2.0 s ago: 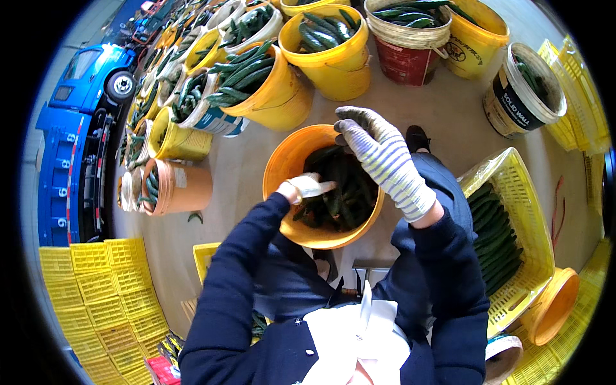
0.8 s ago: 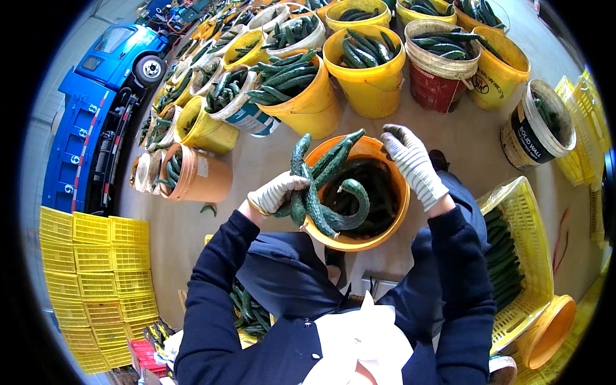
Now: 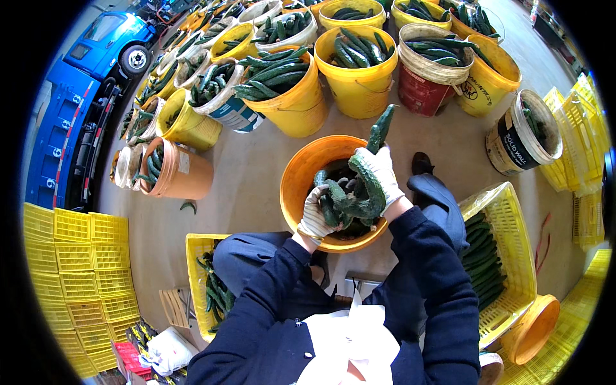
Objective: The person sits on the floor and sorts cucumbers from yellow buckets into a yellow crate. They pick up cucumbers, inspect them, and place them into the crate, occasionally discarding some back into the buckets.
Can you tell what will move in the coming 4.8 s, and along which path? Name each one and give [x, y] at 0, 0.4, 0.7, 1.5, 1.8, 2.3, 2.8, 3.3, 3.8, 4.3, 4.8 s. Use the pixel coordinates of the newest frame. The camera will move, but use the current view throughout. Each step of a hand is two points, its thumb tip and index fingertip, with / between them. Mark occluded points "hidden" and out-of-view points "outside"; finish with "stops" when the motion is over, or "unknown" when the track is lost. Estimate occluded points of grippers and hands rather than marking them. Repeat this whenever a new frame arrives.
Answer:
bunch of curled cucumbers: [345, 200] [334, 202] [334, 196] [144, 231] [200, 284] hidden hidden hidden hidden hidden hidden
long straight cucumber: [373, 146] [386, 132] [403, 129] [393, 126] [461, 118] [499, 252] [461, 256] hidden hidden hidden hidden
slightly bent cucumber: hidden hidden hidden [378, 151] [439, 163] [489, 267] [458, 261] [468, 265] [507, 206] [194, 221] hidden
left hand: [324, 188]/[342, 181] [310, 186]/[318, 180] [299, 178]/[307, 173] [146, 225]/[151, 217] [185, 275]/[181, 273] [206, 188]/[205, 174] [219, 182]/[219, 169] [247, 192]/[251, 181] [330, 196]/[338, 169] [190, 238]/[190, 227] [339, 177]/[335, 159]
right hand: [358, 147]/[368, 141] [368, 132]/[387, 122] [385, 127]/[400, 122] [397, 124]/[391, 103] [474, 135]/[456, 98] [509, 242]/[502, 239] [474, 238]/[471, 236] [491, 247]/[486, 247] [534, 190]/[523, 177] [371, 110]/[364, 99] [402, 118]/[395, 111]

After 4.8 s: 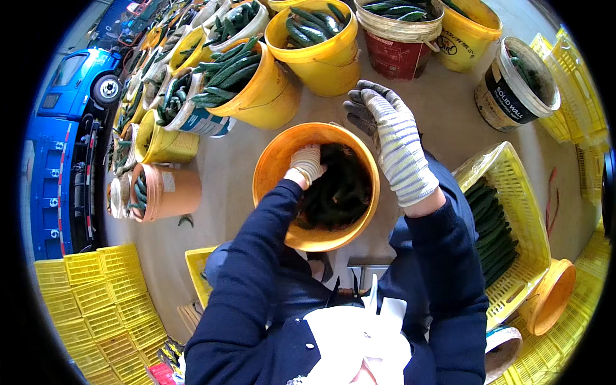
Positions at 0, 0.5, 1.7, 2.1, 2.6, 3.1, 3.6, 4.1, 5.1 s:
pair of long cucumbers: hidden hidden [290, 156] [302, 145] [293, 131] [311, 126] [523, 150] [479, 234] hidden
left hand: [321, 164]/[314, 145] [190, 188]/[177, 175] [244, 169]/[244, 158] [291, 172]/[303, 162] [286, 153]/[292, 138] [297, 159]/[305, 142] [277, 161]/[280, 148] [272, 171]/[277, 160] [341, 197]/[329, 183]
right hand: [366, 92]/[358, 84] [328, 120]/[332, 116] [282, 148]/[276, 140] [305, 123]/[292, 105] [298, 135]/[292, 131] [309, 123]/[303, 120] [515, 160]/[512, 144] [478, 220]/[482, 219] [485, 190]/[492, 178]

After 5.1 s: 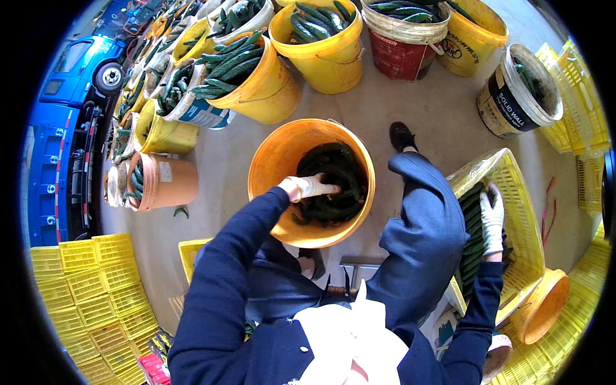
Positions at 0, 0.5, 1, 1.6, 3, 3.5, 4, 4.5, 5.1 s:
handful of thin cucumbers: hidden hidden [329, 169] [161, 224] hidden hidden hidden hidden hidden
thin curved cucumber: hidden hidden hidden hidden hidden [231, 175] [176, 263] hidden hidden
thick tapered cucumber: hidden hidden hidden hidden hidden [263, 170] [314, 118] [327, 113] [179, 283]
left hand: [336, 195]/[325, 180] [342, 199]/[343, 173] [335, 172]/[336, 166] [149, 214]/[149, 206] [347, 202]/[341, 193] [242, 190]/[266, 175] [189, 267]/[188, 259] [237, 178]/[226, 149] [184, 276]/[185, 272]
right hand: [482, 195]/[490, 184] [350, 127]/[341, 98] [328, 131]/[321, 115] [328, 122]/[326, 108] [317, 129]/[314, 109] [301, 162]/[290, 137] [310, 133]/[304, 132] [315, 139]/[321, 126] [315, 139]/[310, 111]

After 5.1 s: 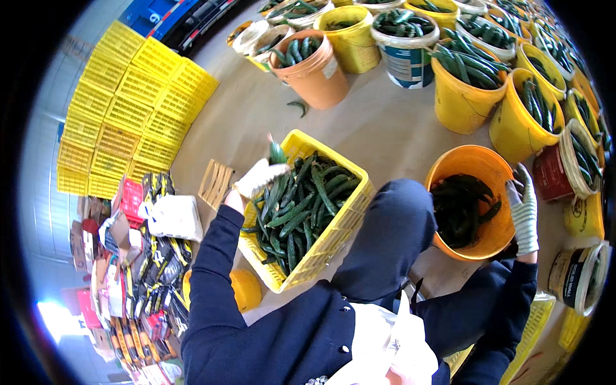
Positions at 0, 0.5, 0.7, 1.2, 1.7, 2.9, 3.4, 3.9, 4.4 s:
thick tapered cucumber: [276, 164] [308, 178] [302, 174] [296, 221] [293, 201] hidden hidden hidden hidden
bunch of bumpy cucumbers: hidden hidden hidden hidden hidden hidden [470, 184] [379, 108] [319, 149]
left hand: [294, 164]/[289, 160] [321, 190]/[296, 169] [326, 180]/[313, 158] [287, 229]/[277, 213] [287, 217]/[282, 207] [428, 203]/[435, 185] [470, 205]/[474, 190] [389, 134]/[402, 126] [315, 185]/[320, 150]
right hand: [510, 186]/[519, 167] [515, 192]/[517, 179] [511, 195]/[514, 181] [513, 200]/[515, 186] [513, 205]/[515, 188] [538, 226]/[545, 211] [538, 205]/[542, 194] [531, 190]/[534, 181] [336, 160]/[331, 155]

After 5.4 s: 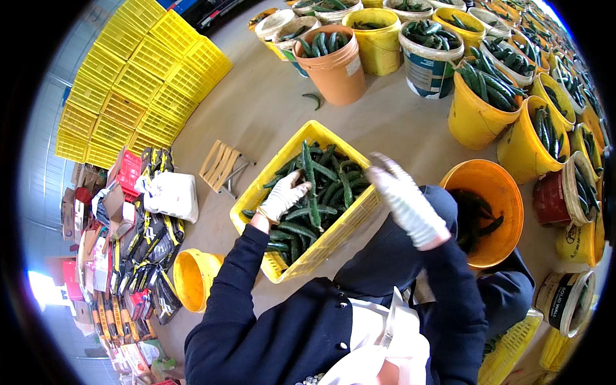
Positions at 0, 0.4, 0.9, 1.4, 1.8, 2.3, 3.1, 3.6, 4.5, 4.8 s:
handful of dark cucumbers: hidden hidden hidden hidden hidden [463, 210] [275, 189] [278, 199] hidden hidden
left hand: [306, 187]/[303, 172] [276, 191]/[279, 187] [291, 211]/[285, 206] [466, 192]/[469, 178] [429, 212]/[442, 199] [464, 222]/[460, 215] [269, 195]/[261, 175] [281, 221]/[274, 201] [466, 236]/[458, 218] [453, 237]/[445, 209]
right hand: [372, 172]/[370, 158] [525, 206]/[508, 187] [536, 227]/[525, 207] [555, 230]/[549, 216] [566, 247]/[558, 231] [562, 233]/[558, 220] [537, 215]/[532, 207] [530, 218]/[527, 211] [543, 234]/[542, 221] [549, 241]/[547, 227]

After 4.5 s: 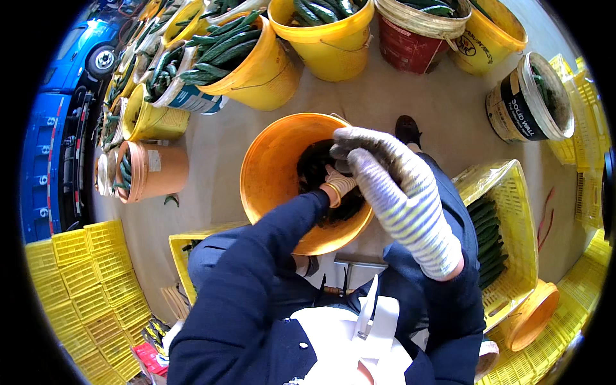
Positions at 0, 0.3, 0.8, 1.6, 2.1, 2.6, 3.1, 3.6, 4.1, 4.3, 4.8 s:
handful of green cucumbers: hidden hidden [314, 188] [144, 190] hidden hidden hidden hidden hidden hidden hidden
long straight cucumber: hidden hidden [329, 179] [314, 137] [496, 252] [480, 238] hidden hidden hidden hidden hidden
pair of slender curved cucumbers: hidden hidden hidden hidden hidden hidden hidden hidden [302, 167] [235, 144] [168, 280]
left hand: [351, 181]/[332, 170] [344, 191]/[316, 175] [315, 200]/[320, 198] [172, 226]/[178, 211] [165, 260]/[153, 247] [179, 218]/[173, 193] [312, 165]/[308, 144] [333, 166]/[332, 147] [313, 171]/[312, 171] [241, 153]/[250, 148] [167, 270]/[170, 266]
right hand: [362, 159]/[348, 139] [377, 165]/[359, 143] [370, 136]/[356, 123] [310, 115]/[308, 110] [492, 231]/[497, 230] [469, 243]/[480, 243] [514, 191]/[523, 174] [423, 134]/[416, 100] [400, 120]/[392, 100] [390, 118]/[381, 101] [357, 131]/[349, 118]

